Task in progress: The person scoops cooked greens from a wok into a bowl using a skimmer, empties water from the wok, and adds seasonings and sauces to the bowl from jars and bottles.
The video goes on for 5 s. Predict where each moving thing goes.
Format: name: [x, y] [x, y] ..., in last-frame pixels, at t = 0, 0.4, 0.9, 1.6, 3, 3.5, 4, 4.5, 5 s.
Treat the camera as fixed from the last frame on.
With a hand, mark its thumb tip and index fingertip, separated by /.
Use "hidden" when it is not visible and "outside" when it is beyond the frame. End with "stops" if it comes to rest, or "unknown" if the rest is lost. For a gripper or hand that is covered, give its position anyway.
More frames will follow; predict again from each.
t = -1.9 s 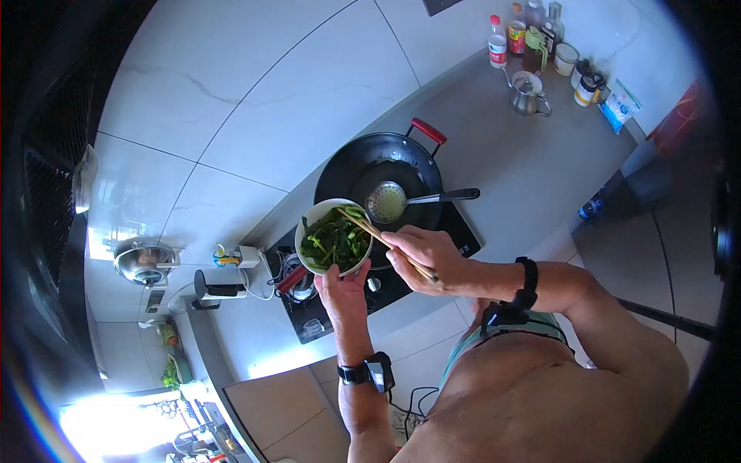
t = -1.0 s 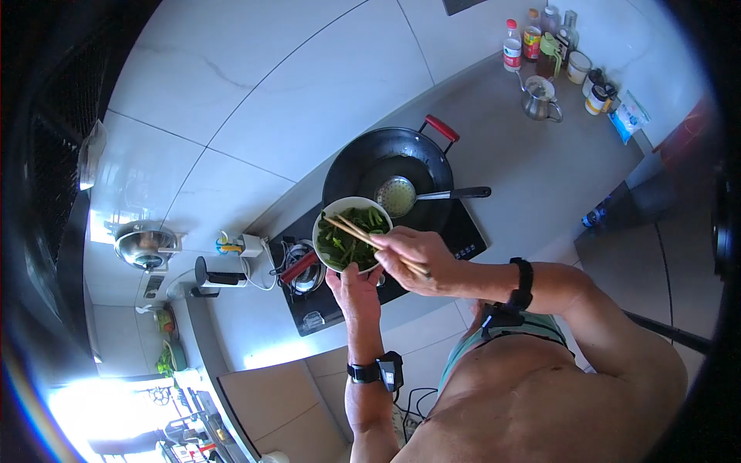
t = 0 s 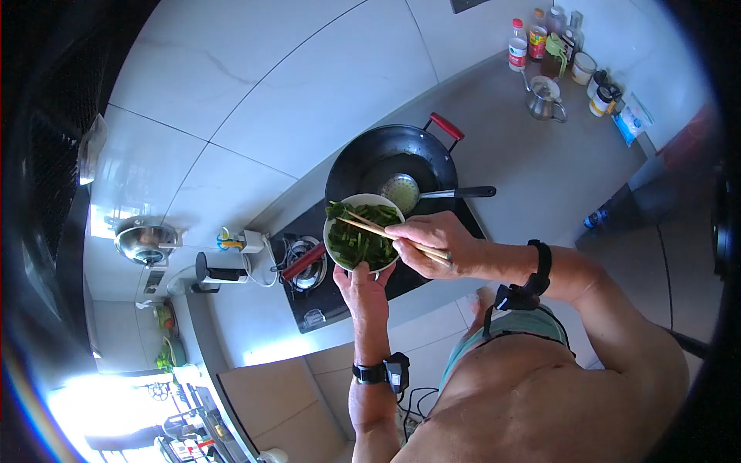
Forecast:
white bowl of greens: [364, 234] [362, 235] [362, 238] [356, 234] [349, 210] [351, 204] [353, 203] [352, 205] [347, 207]
pair of wooden chopsticks: [396, 237] [398, 232] [407, 224] [406, 228] [383, 247] [383, 238] [383, 240] [385, 241] [378, 233]
left hand: [362, 263]/[352, 247] [362, 265]/[346, 252] [363, 268]/[347, 250] [361, 264]/[348, 243] [357, 235]/[339, 220] [358, 229]/[339, 213] [360, 227]/[339, 210] [359, 228]/[336, 212] [350, 239]/[346, 223]
right hand: [400, 246]/[394, 231] [401, 236]/[398, 228] [411, 226]/[408, 217] [409, 236]/[410, 223] [382, 254]/[375, 232] [383, 248]/[376, 225] stops

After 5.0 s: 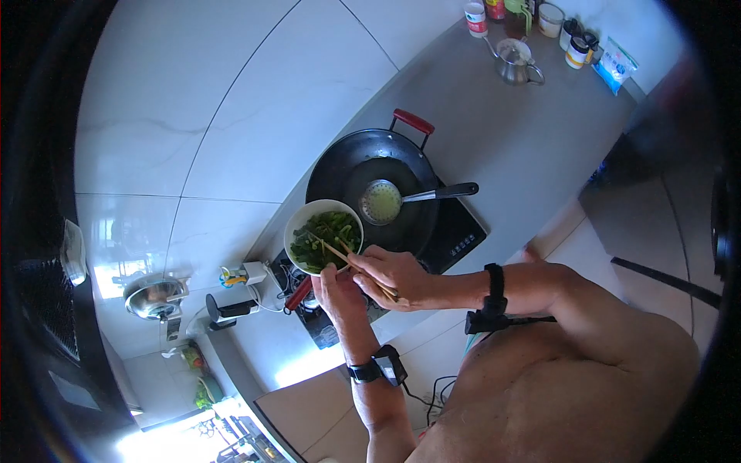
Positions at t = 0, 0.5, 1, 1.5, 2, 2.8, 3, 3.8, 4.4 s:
white bowl of greens: [323, 237] [321, 234] [314, 235] [318, 233] [309, 231] [309, 237] [309, 243] [501, 258] [546, 168]
pair of wooden chopsticks: [354, 265] [375, 258] [370, 249] [362, 259] [351, 268] [347, 264] [352, 265] [578, 136] [615, 143]
left hand: [333, 270]/[326, 253] [332, 263]/[323, 247] [325, 264]/[316, 247] [330, 262]/[316, 244] [325, 261]/[295, 246] [319, 266]/[307, 250] [315, 275]/[314, 256] [475, 296]/[476, 248] [541, 189]/[536, 178]
right hand: [361, 280]/[352, 254] [375, 266]/[365, 247] [372, 263]/[362, 241] [358, 271]/[349, 248] [351, 275]/[341, 251] [349, 277]/[340, 254] [357, 279]/[342, 256] [632, 147]/[606, 148] [639, 125]/[631, 133]

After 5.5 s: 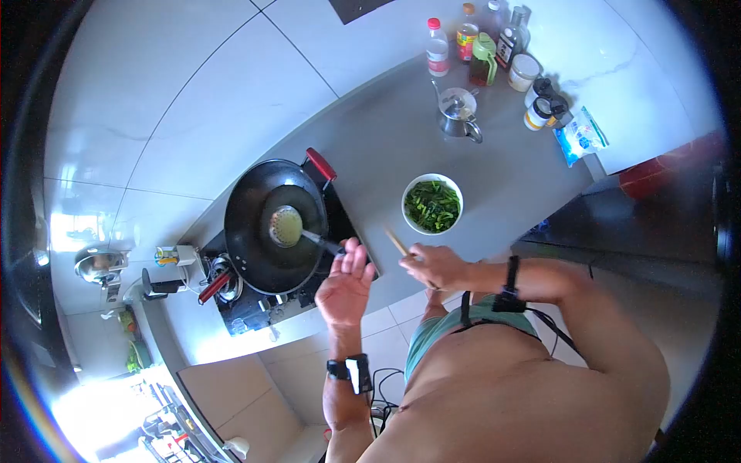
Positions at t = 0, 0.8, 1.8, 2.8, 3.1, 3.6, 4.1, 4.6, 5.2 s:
pair of wooden chopsticks: [410, 255] [399, 239] [399, 239] [399, 239] [399, 239] hidden hidden hidden hidden
black wok with red handles: [276, 227] [276, 227] [291, 213] [259, 265] [253, 306] [278, 411] [332, 451] [346, 462] [363, 454]
metal skimmer with black handle: [308, 235] [264, 242] [251, 248] [297, 240] [286, 262] [284, 366] [328, 423] [336, 441] [348, 440]
left hand: [336, 278]/[344, 252] [343, 308]/[351, 304] [222, 295]/[217, 284] [272, 359]/[271, 355] [301, 394]/[299, 393] [355, 447]/[357, 445] [387, 461]/[389, 459] [381, 462]/[384, 462] [379, 454]/[383, 452]
right hand: [415, 273]/[408, 262] [503, 205]/[501, 198] [229, 299]/[231, 285] [324, 294]/[320, 275] [321, 307]/[311, 293] [312, 385]/[298, 379] [339, 430]/[331, 429] [331, 443]/[328, 443] [338, 446]/[335, 443]

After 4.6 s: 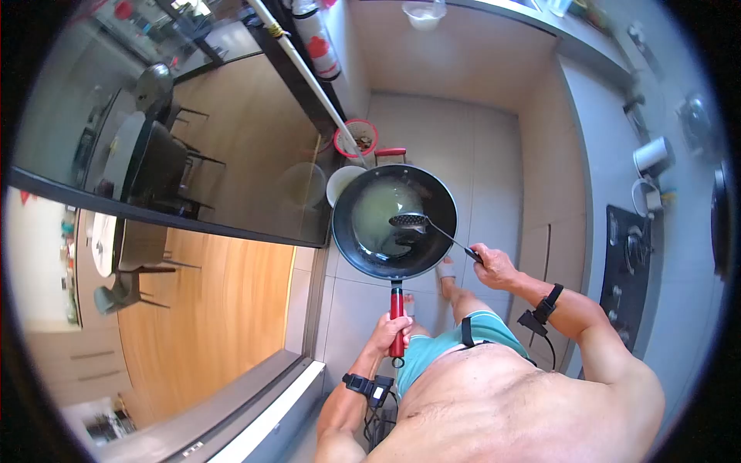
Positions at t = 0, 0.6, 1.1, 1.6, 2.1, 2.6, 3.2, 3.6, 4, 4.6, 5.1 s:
black wok with red handles: [395, 221] [364, 223] [347, 210] [339, 189] [337, 177] [334, 174] [333, 170] [328, 169] [329, 174] [357, 176] [473, 162]
metal skimmer with black handle: [435, 228] [404, 222] [388, 211] [394, 196] [404, 188] [404, 185] [392, 162] [370, 149] [360, 139] [438, 175] [495, 192]
left hand: [411, 319]/[406, 320] [393, 288]/[390, 291] [365, 248]/[365, 253] [337, 201]/[335, 205] [332, 178]/[331, 182] [342, 174]/[340, 178] [349, 202]/[348, 208] [346, 205]/[342, 210] [347, 210]/[345, 215] [352, 227]/[353, 229] [415, 239]/[415, 233]
right hand: [479, 265]/[474, 252] [436, 237]/[436, 228] [415, 224]/[411, 217] [421, 214]/[418, 202] [427, 208]/[425, 200] [427, 206]/[426, 197] [419, 194]/[418, 180] [396, 177]/[394, 163] [392, 172]/[389, 157] [464, 203]/[462, 205] [513, 239]/[506, 244]

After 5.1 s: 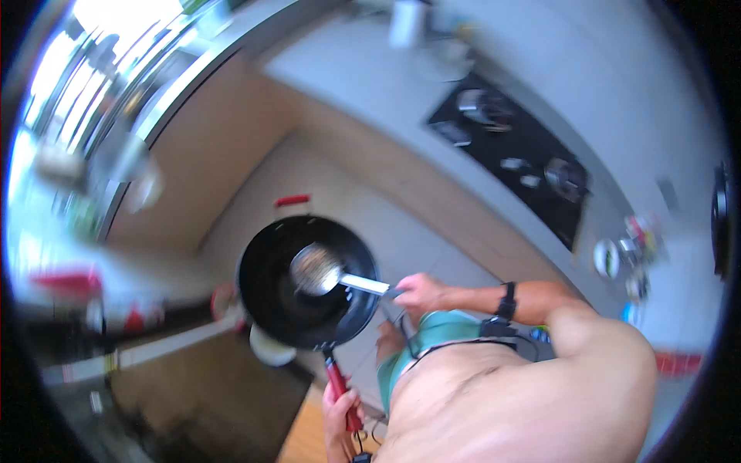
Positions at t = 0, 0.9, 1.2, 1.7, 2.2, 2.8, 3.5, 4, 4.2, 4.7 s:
black wok with red handles: [308, 281] [588, 179] [592, 175] [589, 169] [584, 164] stops
metal skimmer with black handle: [346, 280] [588, 209] [594, 205] [590, 193] [581, 186] stops
left hand: [353, 393]/[347, 378] [569, 250]/[560, 244] [576, 215]/[570, 215] [568, 189]/[562, 193] [554, 164]/[550, 154] [691, 259]/[685, 255] [659, 307]/[656, 303] [637, 310]/[635, 307] [643, 301]/[641, 298] [658, 280]/[656, 275]
right hand: [396, 304]/[397, 304] [599, 246]/[599, 254] [601, 231]/[602, 240] [595, 212]/[596, 220] [595, 231]/[580, 237] [604, 304]/[598, 308] [610, 319]/[605, 326] [621, 307]/[616, 311] [632, 291]/[628, 293] [653, 282]/[654, 283]

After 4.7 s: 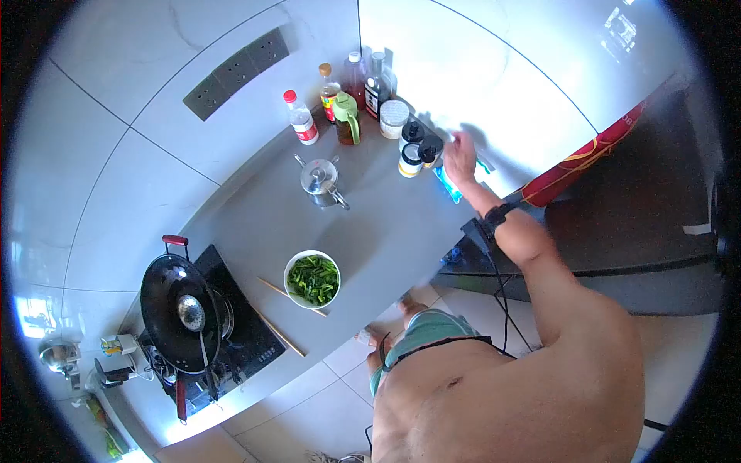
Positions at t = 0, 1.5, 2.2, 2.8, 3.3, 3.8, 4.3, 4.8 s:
glass seasoning jar with black rim: [411, 137] [347, 324] [343, 339] [337, 339] [330, 336] [322, 341] [328, 334] [328, 331]
black jar lid with attached white spoon: [412, 131] [312, 324] [310, 337] [311, 313] [306, 294] [304, 267] [301, 303] [301, 312]
left hand: [311, 403]/[307, 390] [342, 335]/[305, 310] [334, 354]/[300, 330] [328, 352]/[290, 329] [323, 348]/[287, 326] [316, 350]/[283, 335] [316, 347]/[283, 327] [316, 343]/[281, 323]
right hand: [446, 143]/[451, 134] [322, 332]/[309, 308] [327, 340]/[305, 336] [304, 311]/[320, 306] [301, 285]/[323, 290] [301, 265]/[319, 264] [303, 308]/[311, 291] [297, 315]/[315, 301]

